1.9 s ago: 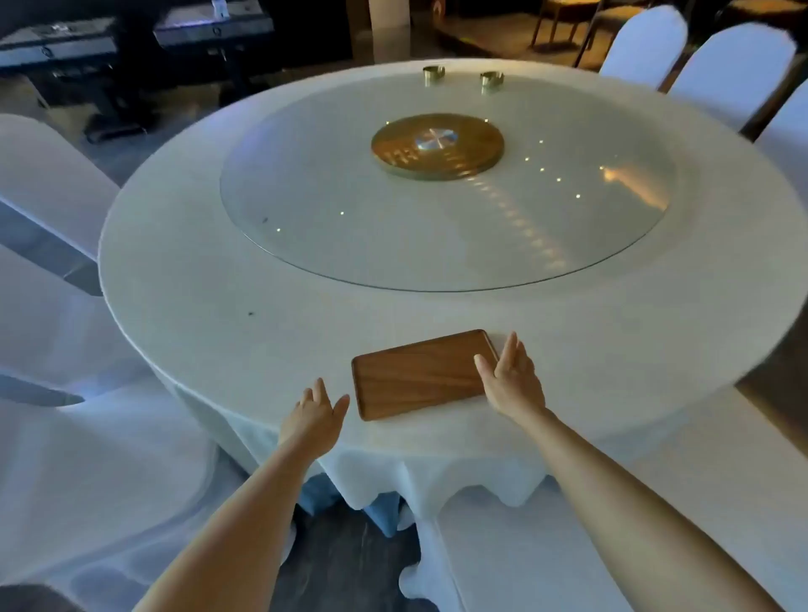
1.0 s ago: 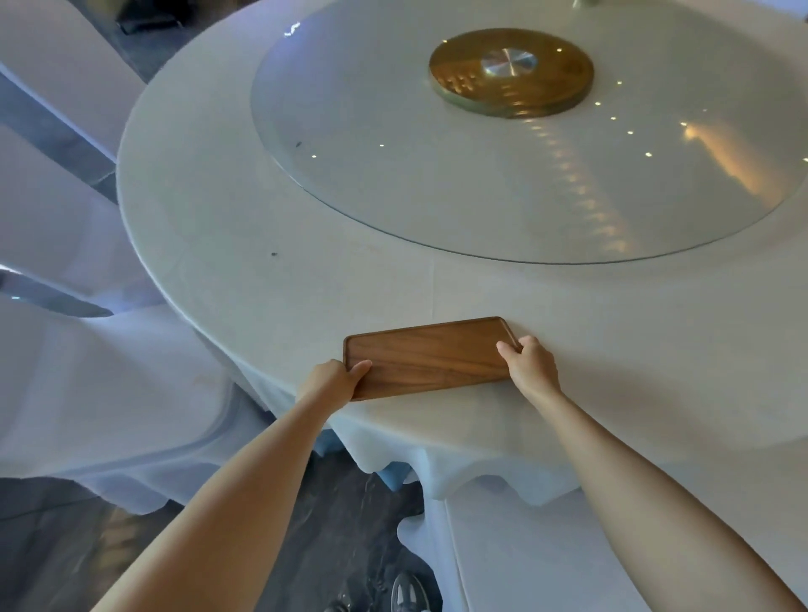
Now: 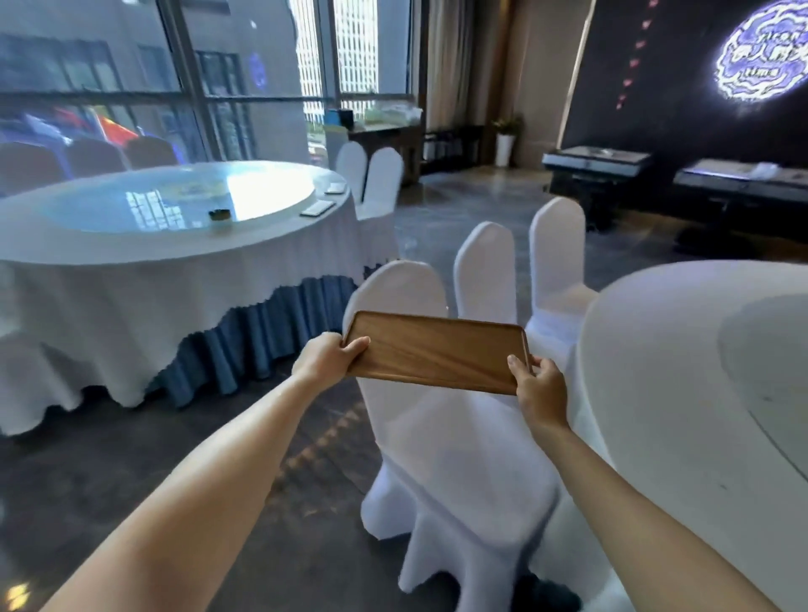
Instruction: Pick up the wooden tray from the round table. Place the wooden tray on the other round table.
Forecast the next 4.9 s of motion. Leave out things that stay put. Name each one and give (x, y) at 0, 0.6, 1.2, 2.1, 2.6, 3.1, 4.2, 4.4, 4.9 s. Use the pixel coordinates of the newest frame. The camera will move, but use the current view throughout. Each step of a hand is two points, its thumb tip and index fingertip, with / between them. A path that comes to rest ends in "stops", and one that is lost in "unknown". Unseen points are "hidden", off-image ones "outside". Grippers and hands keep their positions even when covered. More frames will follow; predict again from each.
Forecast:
golden-brown wooden tray: (437, 352) (262, 265) (252, 220) (315, 199) (329, 195) (321, 200) stops
left hand: (364, 334)/(343, 363) (210, 268)/(188, 285) (216, 221)/(205, 232) (289, 199)/(286, 207) (303, 200)/(305, 204) (300, 207)/(304, 217) (304, 215)/(310, 222) (304, 216)/(310, 221) (293, 201)/(295, 209)
right hand: (511, 354)/(523, 358) (315, 257)/(327, 262) (290, 218)/(296, 222) (344, 198)/(346, 203) (352, 192)/(353, 197) (339, 193)/(341, 199) (328, 202)/(331, 206) (327, 201)/(331, 206) (326, 195)/(331, 198)

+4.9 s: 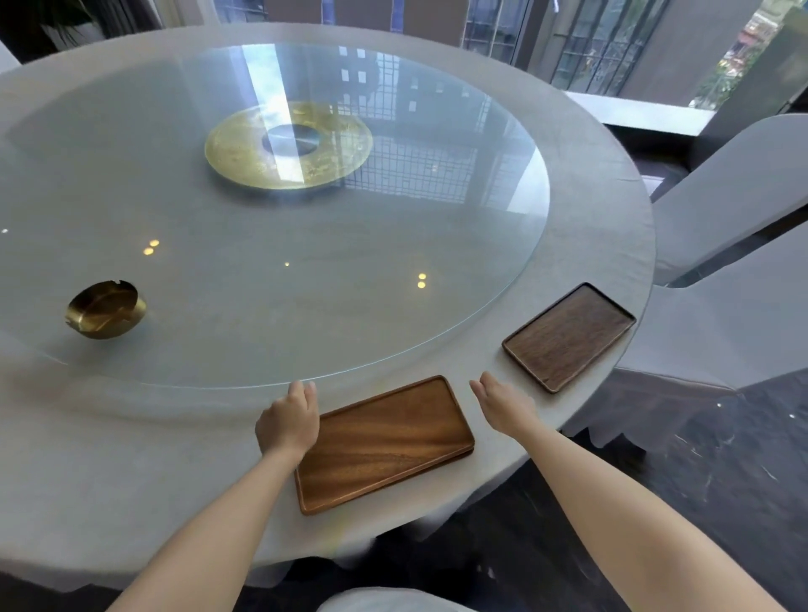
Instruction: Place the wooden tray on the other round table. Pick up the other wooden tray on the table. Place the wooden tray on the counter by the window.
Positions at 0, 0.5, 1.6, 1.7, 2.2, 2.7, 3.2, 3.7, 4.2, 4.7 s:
dark brown wooden tray: (568, 337) (568, 337) (550, 340) (542, 339) (429, 385) (382, 431) (381, 441) (379, 442) (382, 441) (534, 385)
left hand: (304, 380)/(298, 404) (480, 345)/(465, 363) (489, 340)/(474, 361) (476, 338)/(462, 359) (343, 387)/(332, 407) (286, 435)/(276, 453) (287, 444)/(276, 460) (292, 443)/(280, 464) (299, 449)/(289, 481) (460, 354)/(438, 376)
right hand: (475, 380)/(486, 397) (596, 309)/(598, 318) (606, 309)/(610, 326) (599, 308)/(606, 327) (498, 346)/(506, 366) (454, 386)/(469, 406) (451, 400)/(467, 418) (443, 409)/(459, 420) (445, 411)/(459, 438) (615, 390)/(607, 414)

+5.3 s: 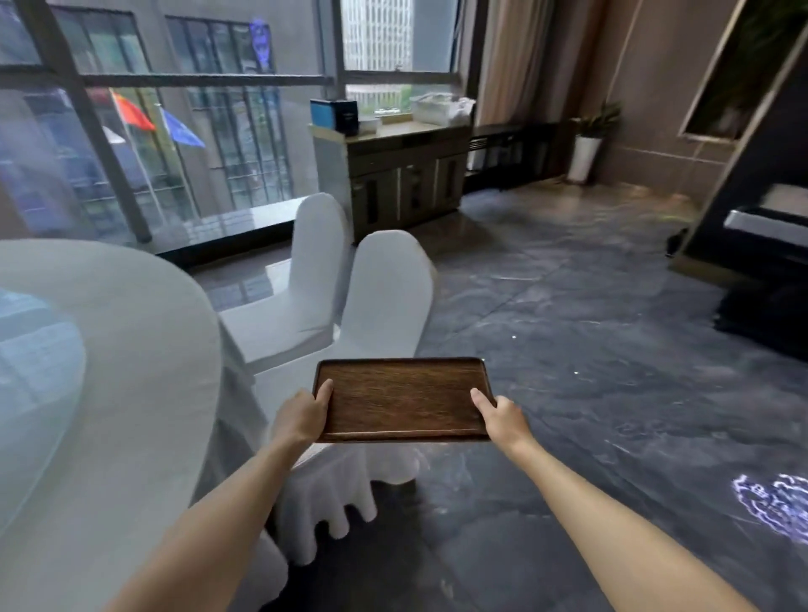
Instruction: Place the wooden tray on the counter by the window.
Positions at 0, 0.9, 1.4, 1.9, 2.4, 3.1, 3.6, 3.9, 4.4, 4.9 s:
dark brown wooden tray: (403, 399) (563, 223) (574, 192) (538, 163) (498, 136) (455, 124) (421, 113) (411, 117) (397, 119) (387, 125)
left hand: (326, 378)/(314, 407) (521, 204)/(508, 223) (543, 180)/(532, 196) (513, 156)/(506, 170) (477, 131)/(471, 143) (440, 119)/(436, 128) (408, 109)/(404, 118) (398, 115)/(395, 123) (386, 118)/(385, 126) (376, 123)/(375, 129)
right hand: (472, 388)/(481, 412) (610, 221)/(611, 242) (610, 186)/(609, 203) (564, 155)/(563, 168) (519, 130)/(519, 141) (469, 119)/(470, 126) (433, 108)/(436, 114) (421, 113)/(424, 118) (405, 115)/(409, 118) (396, 121)/(399, 126)

